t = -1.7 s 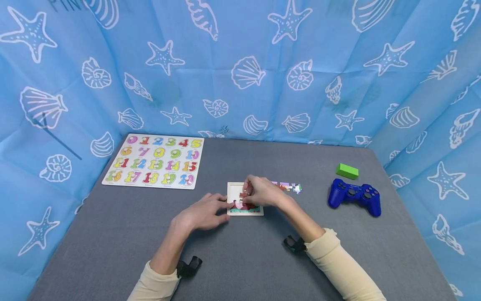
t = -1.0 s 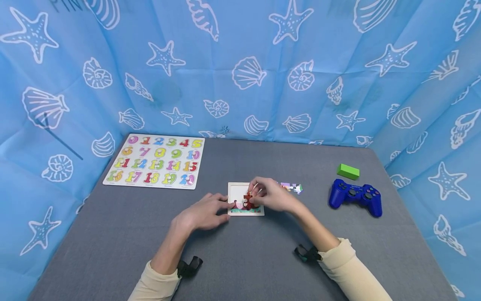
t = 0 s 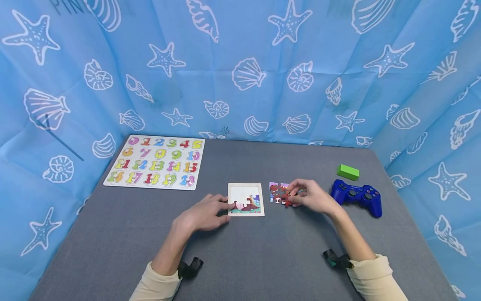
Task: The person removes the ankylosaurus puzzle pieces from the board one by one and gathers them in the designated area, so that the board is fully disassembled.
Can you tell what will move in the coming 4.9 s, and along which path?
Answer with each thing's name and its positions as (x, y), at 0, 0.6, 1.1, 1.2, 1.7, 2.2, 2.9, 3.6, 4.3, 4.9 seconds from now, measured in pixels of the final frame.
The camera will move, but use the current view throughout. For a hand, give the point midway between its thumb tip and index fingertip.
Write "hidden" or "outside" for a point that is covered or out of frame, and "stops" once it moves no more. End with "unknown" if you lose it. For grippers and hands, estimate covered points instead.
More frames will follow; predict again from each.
purple and orange puzzle piece: (256, 200) (256, 200) (256, 200) (256, 200) (256, 200) (256, 200) (255, 199) (256, 197) (256, 197) (270, 195)
right hand: (293, 196) (293, 196) (290, 195) (288, 195) (274, 197) (259, 199) (257, 200) (257, 200) (258, 201) (272, 199)

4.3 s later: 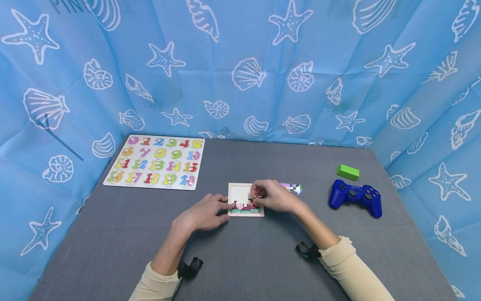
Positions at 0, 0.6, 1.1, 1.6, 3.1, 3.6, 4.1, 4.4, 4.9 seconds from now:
purple and orange puzzle piece: (256, 197) (270, 195) (291, 196) (299, 199) hidden hidden hidden (300, 199) (300, 199)
left hand: (236, 213) (236, 212) (236, 213) (236, 213) (236, 213) (236, 213) (244, 218) (254, 228) (256, 232)
right hand: (258, 201) (272, 199) (292, 199) (301, 200) (290, 200) (273, 199) (254, 199) (245, 199) (241, 204)

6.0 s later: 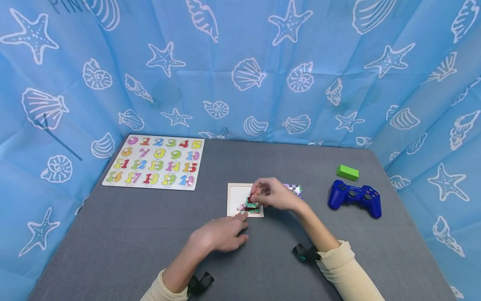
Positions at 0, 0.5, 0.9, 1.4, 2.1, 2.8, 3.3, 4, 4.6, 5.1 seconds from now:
teal and maroon corner puzzle piece: (252, 204) (273, 205) (275, 211) stops
pink and teal edge puzzle piece: (243, 208) (243, 208) (243, 208) (243, 208) (243, 208) (243, 208) (243, 208) (246, 209) (248, 206) (265, 206)
left hand: (254, 232) (254, 232) (254, 232) (254, 232) (254, 233) (258, 233) (263, 238) stops
right hand: (257, 198) (277, 201) (280, 208) (280, 208) (277, 208) (259, 205) (248, 206) (247, 209) (251, 202) (271, 203)

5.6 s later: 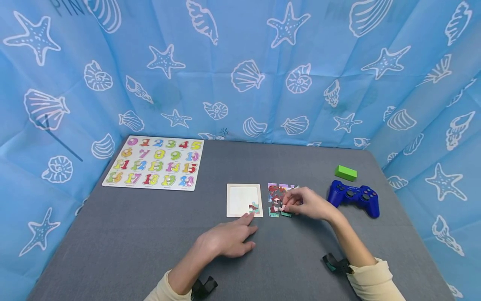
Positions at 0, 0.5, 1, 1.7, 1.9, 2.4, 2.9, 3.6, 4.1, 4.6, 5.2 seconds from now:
teal corner puzzle piece with red patch: (254, 209) (254, 209) (254, 209) (254, 209) (254, 209) (254, 209) (254, 209) (253, 208) (263, 207) (295, 204) (301, 216)
right hand: (290, 208) (288, 210) (287, 211) (272, 208) (265, 207) (258, 208) (259, 209) (260, 208) (270, 203) (296, 203) (306, 212)

